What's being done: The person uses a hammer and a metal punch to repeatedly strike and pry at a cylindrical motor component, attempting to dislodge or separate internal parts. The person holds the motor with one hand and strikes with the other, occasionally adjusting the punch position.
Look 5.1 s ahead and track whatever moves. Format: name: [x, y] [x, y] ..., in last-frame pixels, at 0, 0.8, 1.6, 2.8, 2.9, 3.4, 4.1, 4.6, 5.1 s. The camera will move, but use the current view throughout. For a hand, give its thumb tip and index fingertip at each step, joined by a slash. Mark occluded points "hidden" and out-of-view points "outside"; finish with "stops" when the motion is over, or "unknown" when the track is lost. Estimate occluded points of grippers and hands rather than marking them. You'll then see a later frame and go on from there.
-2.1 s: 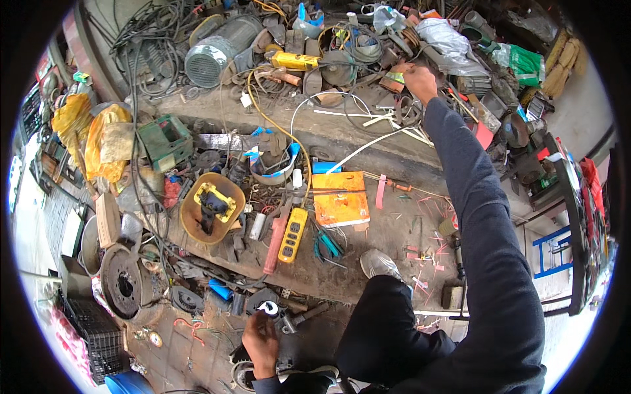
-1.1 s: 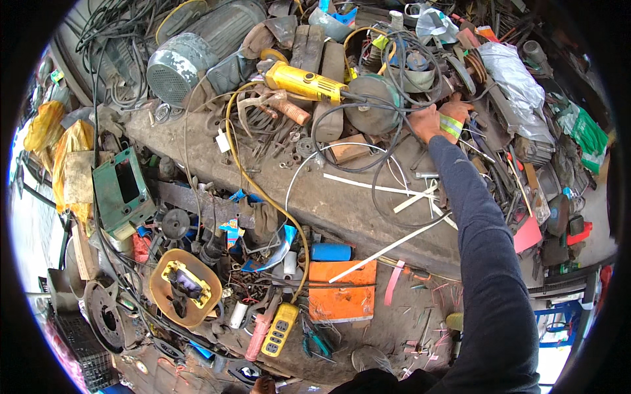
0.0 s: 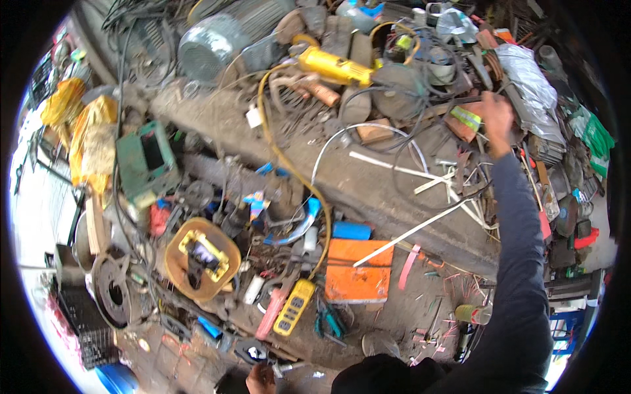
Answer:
left hand: [270, 368]/[265, 363] outside unknown
right hand: [487, 91]/[493, 101] outside outside/[305, 393] [313, 357]/[308, 351] [315, 357]/[309, 351] [307, 366]/[309, 361] [304, 368]/[307, 366] stops

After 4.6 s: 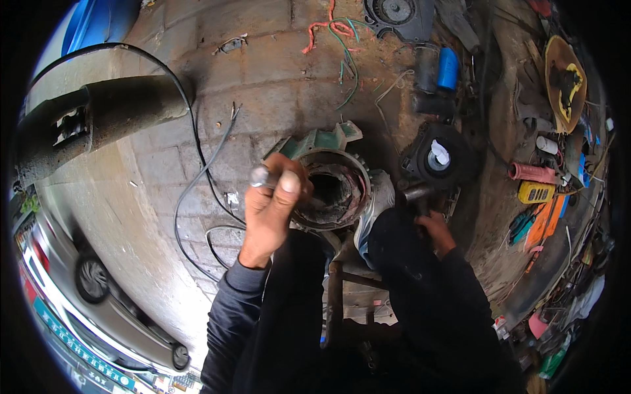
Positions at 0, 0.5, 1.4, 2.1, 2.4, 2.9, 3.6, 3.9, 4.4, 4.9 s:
steel punch (chisel): [276, 184] [298, 177] [303, 169] [322, 166] [349, 161] [358, 161] [364, 164] [365, 164] [367, 167] [370, 168]
steel hammer with wooden handle: [422, 202] [422, 201] [440, 216] [446, 192] [441, 192] [447, 139] [445, 152] [544, 115] [516, 120] [494, 135]
left hand: [293, 178]/[300, 182] [319, 176]/[316, 184] [326, 158]/[322, 169] [347, 161]/[337, 172] [370, 171]/[353, 178] [379, 179]/[365, 182] [385, 180]/[370, 179] [383, 179]/[367, 180] [386, 185]/[369, 181] [389, 186]/[370, 182]
right hand: [417, 218]/[417, 219] [416, 219]/[417, 219] [435, 237]/[436, 234] [436, 213]/[438, 214] [431, 213]/[433, 213] [467, 180]/[468, 162] [454, 193]/[455, 189] [489, 167]/[488, 158] [473, 172]/[477, 161] [464, 181]/[469, 163]

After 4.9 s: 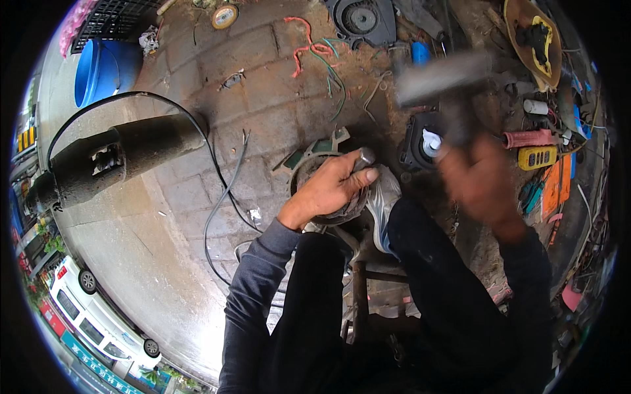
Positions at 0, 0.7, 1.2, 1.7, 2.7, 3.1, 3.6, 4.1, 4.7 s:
steel punch (chisel): [360, 163] [312, 165] [321, 162] [321, 162] [327, 162] [350, 157] [361, 170] stops
steel hammer with wooden handle: [455, 106] [421, 136] [428, 138] [428, 138] [428, 139] [427, 139] [405, 158] [411, 163] [411, 153]
left hand: [377, 175]/[364, 176] [327, 142]/[325, 156] [336, 145]/[329, 157] [335, 148]/[333, 160] [343, 151]/[337, 164] [370, 165]/[353, 173] [375, 179]/[363, 182] stops
right hand: [432, 152]/[436, 137] [421, 172]/[421, 170] [426, 173]/[426, 173] [426, 172]/[426, 172] [424, 173]/[425, 172] [424, 175]/[424, 172] [415, 181]/[426, 172] [423, 178]/[423, 165] [423, 190]/[425, 178]

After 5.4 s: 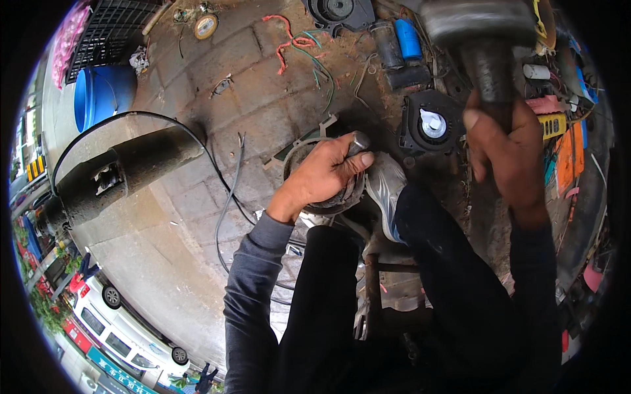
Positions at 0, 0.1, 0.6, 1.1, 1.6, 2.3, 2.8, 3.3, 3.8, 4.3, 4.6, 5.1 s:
steel punch (chisel): [355, 147] [355, 146] [354, 151] [355, 151] [352, 151] [355, 148] [345, 143] [343, 141] [341, 141] [341, 142] [340, 142] [344, 147]
steel hammer with wooden handle: [487, 63] [453, 95] [401, 133] [405, 139] [406, 145] [448, 96] [443, 80] [437, 63] [436, 56] [425, 65] [390, 105] [396, 108]
left hand: [372, 158]/[359, 160] [372, 159]/[359, 157] [374, 163]/[358, 160] [373, 161]/[358, 158] [373, 161]/[363, 152] [371, 161]/[360, 153] [363, 152]/[350, 154] [362, 150]/[351, 153] [361, 150]/[349, 152] [360, 151]/[349, 151] [360, 152]/[346, 154] [359, 158]/[348, 154]
right hand: [456, 127]/[453, 114] [423, 150]/[426, 143] [412, 153]/[415, 143] [420, 169]/[419, 160] [414, 163]/[413, 148] [446, 147]/[444, 139] [444, 132]/[442, 128] [433, 118]/[431, 111] [421, 121]/[419, 114] [408, 134]/[410, 129] [408, 151]/[406, 146] [408, 155]/[403, 148]

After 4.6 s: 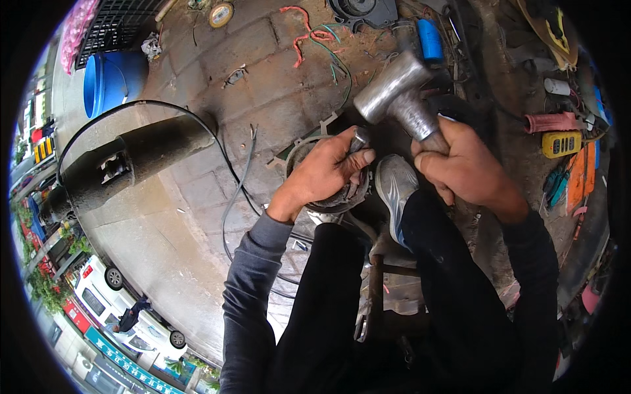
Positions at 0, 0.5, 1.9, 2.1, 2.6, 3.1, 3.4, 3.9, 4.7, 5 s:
steel punch (chisel): [356, 144] [359, 149] [326, 146] [324, 145] [324, 146] [345, 139] [342, 146] [350, 152] [349, 147] [348, 147]
steel hammer with wooden handle: [410, 110] [417, 114] [441, 119] [442, 120] [443, 119] [466, 87] [399, 136] [403, 141] [501, 68] [404, 125]
left hand: [375, 156]/[361, 156] [375, 161]/[362, 156] [344, 134]/[343, 137] [341, 132]/[343, 135] [341, 135]/[344, 137] [364, 149]/[352, 151] [364, 155]/[357, 152] [368, 163]/[358, 161] [363, 159]/[357, 155] [365, 160]/[357, 154]
right hand: [426, 160]/[423, 153] [425, 164]/[421, 156] [438, 163]/[434, 160] [436, 163]/[434, 157] [440, 163]/[437, 160] [463, 145]/[457, 133] [414, 163]/[413, 150] [415, 171]/[421, 160] [444, 127]/[443, 115] [424, 172]/[421, 162]

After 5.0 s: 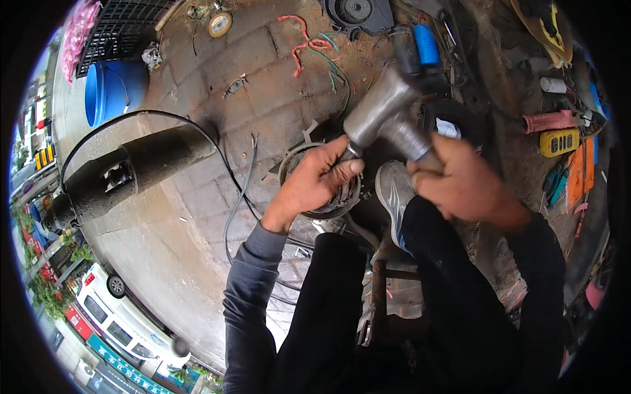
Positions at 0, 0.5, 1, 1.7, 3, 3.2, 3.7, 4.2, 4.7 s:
steel punch (chisel): [348, 155] [340, 151] [341, 148] [343, 151] [335, 161] [320, 162] [234, 170] [258, 206] [278, 237]
steel hammer with wooden handle: [402, 132] [396, 121] [396, 115] [433, 94] [399, 111] [393, 143] [376, 160] [374, 149] [373, 146]
cylindrical motor housing with windings: [319, 180] [319, 180] [319, 180] [319, 180] [319, 180] [319, 180] [319, 180] [304, 188] [311, 200]
left hand: [364, 167]/[357, 161] [357, 163]/[353, 159] [356, 160]/[346, 159] [356, 163]/[351, 159] [348, 174]/[340, 175] [328, 165]/[323, 167] [252, 153]/[254, 151] [268, 192]/[267, 190] [285, 226]/[283, 218]
right hand: [423, 177]/[420, 167] [422, 174]/[418, 163] [418, 168]/[417, 158] [411, 151]/[411, 141] [405, 165]/[403, 157] [395, 179]/[397, 176] [361, 185]/[377, 188] [357, 181]/[369, 177] [357, 179]/[372, 173]

